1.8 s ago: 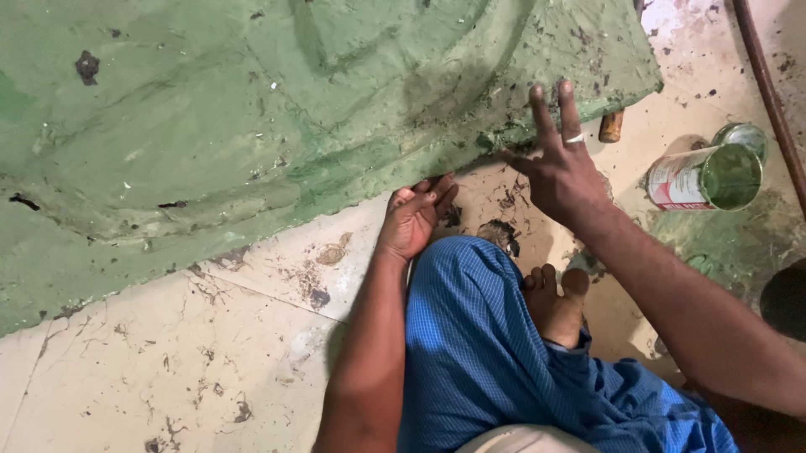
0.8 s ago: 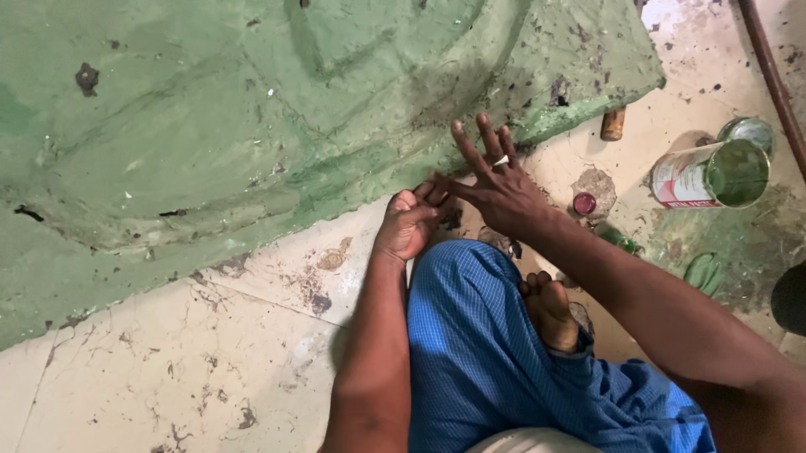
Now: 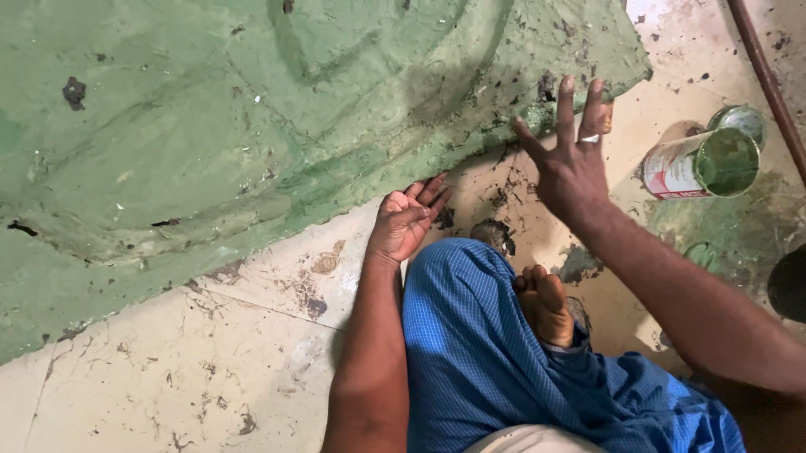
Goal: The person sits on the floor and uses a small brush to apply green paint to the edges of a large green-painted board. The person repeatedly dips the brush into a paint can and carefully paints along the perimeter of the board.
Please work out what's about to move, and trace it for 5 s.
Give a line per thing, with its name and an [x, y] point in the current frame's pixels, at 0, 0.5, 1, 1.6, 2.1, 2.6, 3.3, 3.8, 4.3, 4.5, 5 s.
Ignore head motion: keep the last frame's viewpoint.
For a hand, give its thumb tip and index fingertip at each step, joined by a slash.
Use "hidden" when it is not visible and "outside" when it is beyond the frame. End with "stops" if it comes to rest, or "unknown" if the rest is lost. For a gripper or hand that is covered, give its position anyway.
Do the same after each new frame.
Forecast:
left hand: [427, 210]/[418, 209] [423, 213]/[427, 192] [424, 213]/[415, 201] [427, 214]/[423, 201] [428, 214]/[430, 186] [432, 213]/[439, 179] [427, 214]/[437, 186] [431, 216]/[440, 195] [453, 212]/[445, 212] [454, 214]/[459, 198] [441, 222]/[443, 185]
right hand: [564, 157]/[513, 123] [542, 152]/[504, 114] [550, 166]/[509, 123] [508, 167]/[470, 142] [500, 180]/[462, 134] [464, 194]/[429, 166] [500, 182]/[455, 154] [487, 149]/[449, 136] [686, 304]/[730, 267] [686, 317]/[735, 271] [707, 322]/[730, 296]

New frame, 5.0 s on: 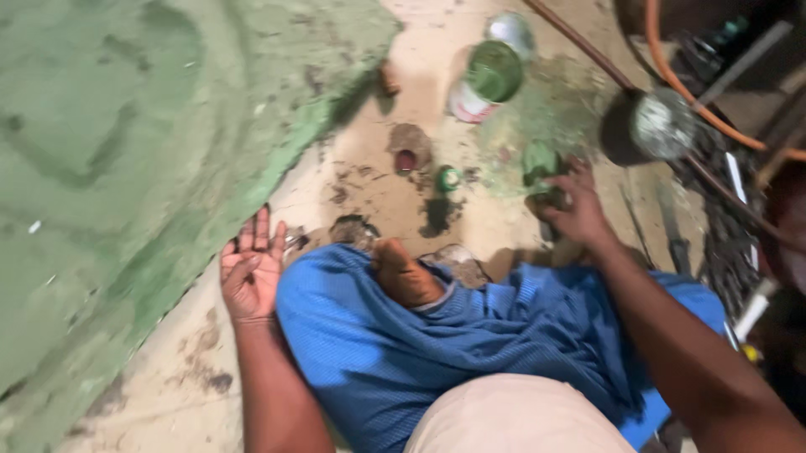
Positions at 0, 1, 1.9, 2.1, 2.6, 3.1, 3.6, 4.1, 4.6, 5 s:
left hand: [260, 261]/[238, 228] [228, 279]/[211, 243] [236, 278]/[215, 240] [236, 278]/[212, 242] [230, 285]/[208, 248] [242, 274]/[217, 239] [238, 276]/[215, 242] [243, 277]/[217, 243] [242, 277]/[222, 246] [239, 277]/[217, 239]
right hand: [544, 208]/[546, 178] [261, 206]/[211, 211] [245, 241]/[180, 261] [247, 244]/[185, 258] [255, 228]/[206, 245] [245, 243]/[182, 239] [232, 247]/[182, 242] [220, 247]/[176, 240] [249, 245]/[194, 240] [277, 204]/[209, 210]

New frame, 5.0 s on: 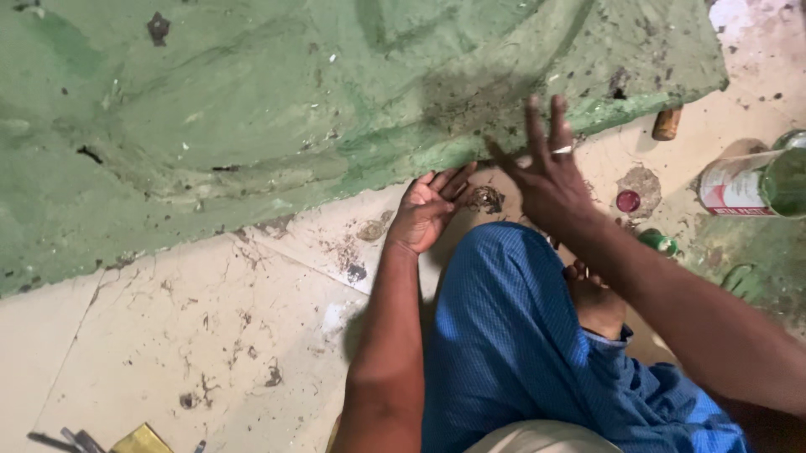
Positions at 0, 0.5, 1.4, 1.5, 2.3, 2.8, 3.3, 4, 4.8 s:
left hand: [451, 208]/[449, 166] [451, 213]/[443, 180] [464, 210]/[470, 164] [463, 212]/[464, 168] [451, 204]/[447, 162] stops
right hand: [532, 176]/[484, 142] [534, 195]/[498, 168] [730, 337]/[732, 304] [726, 344]/[724, 310] [541, 165]/[498, 134] [548, 178]/[511, 155] [553, 164]/[511, 145] [517, 183]/[478, 165] [581, 157]/[536, 112]

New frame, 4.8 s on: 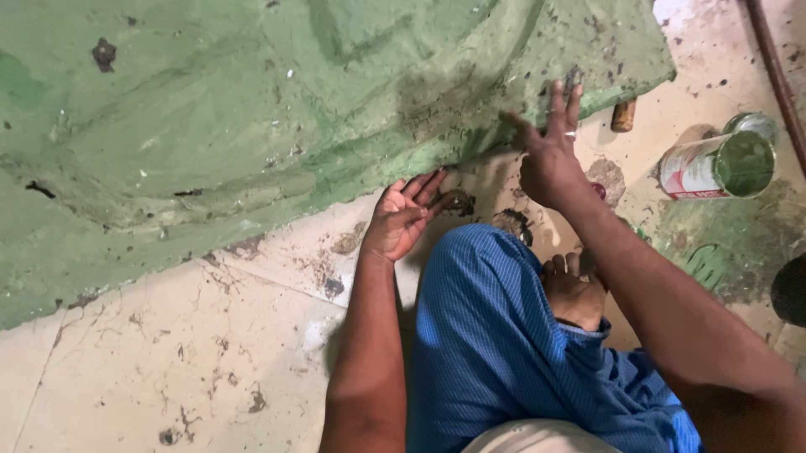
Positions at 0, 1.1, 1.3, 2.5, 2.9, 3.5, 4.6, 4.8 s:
left hand: [424, 212]/[417, 171] [424, 212]/[418, 173] [424, 209]/[415, 170] [421, 212]/[412, 172] [398, 230]/[386, 183] [382, 229]/[367, 180] stops
right hand: [545, 158]/[498, 116] [524, 110]/[474, 99] [521, 174]/[477, 132] [497, 181]/[464, 148] [438, 192]/[388, 158] [403, 194]/[384, 174] [420, 187]/[398, 151] [417, 209]/[381, 187]

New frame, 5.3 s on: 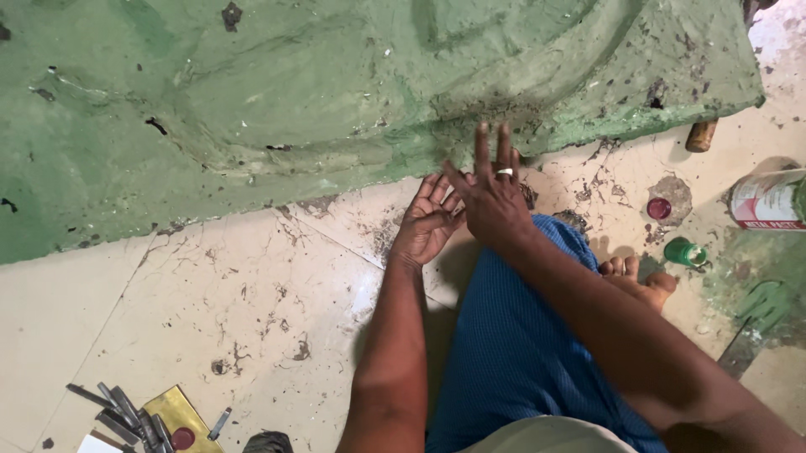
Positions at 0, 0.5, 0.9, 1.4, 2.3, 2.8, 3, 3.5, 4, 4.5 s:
right hand: [474, 199]/[447, 163] [459, 180]/[442, 143] [447, 184]/[434, 162] [475, 179]/[463, 142] [472, 215]/[464, 141] [455, 211]/[435, 161] [477, 204]/[458, 151] [525, 190]/[481, 163] [530, 199]/[502, 148] [537, 198]/[507, 153]

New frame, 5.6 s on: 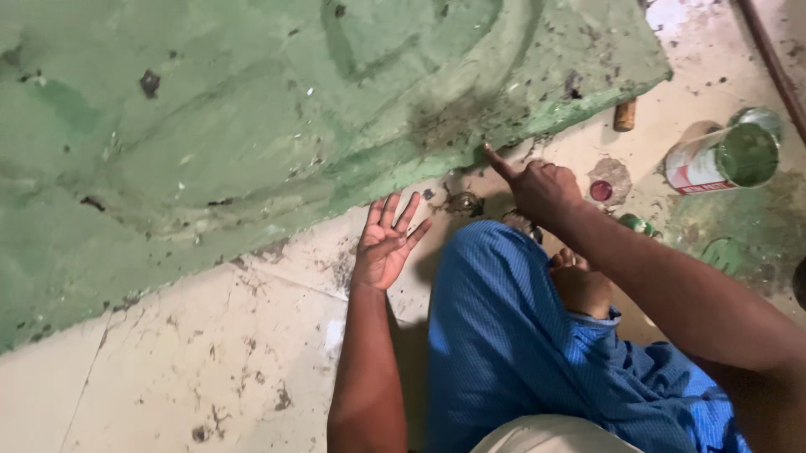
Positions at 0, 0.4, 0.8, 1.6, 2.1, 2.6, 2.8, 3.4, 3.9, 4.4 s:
right hand: [525, 186]/[490, 137] [570, 159]/[536, 122] [518, 179]/[513, 126] [491, 188]/[479, 129] [471, 202]/[452, 139] [468, 204]/[440, 152] [464, 202]/[447, 146] [430, 214]/[426, 154] [405, 217]/[395, 161] [365, 251]/[346, 182]

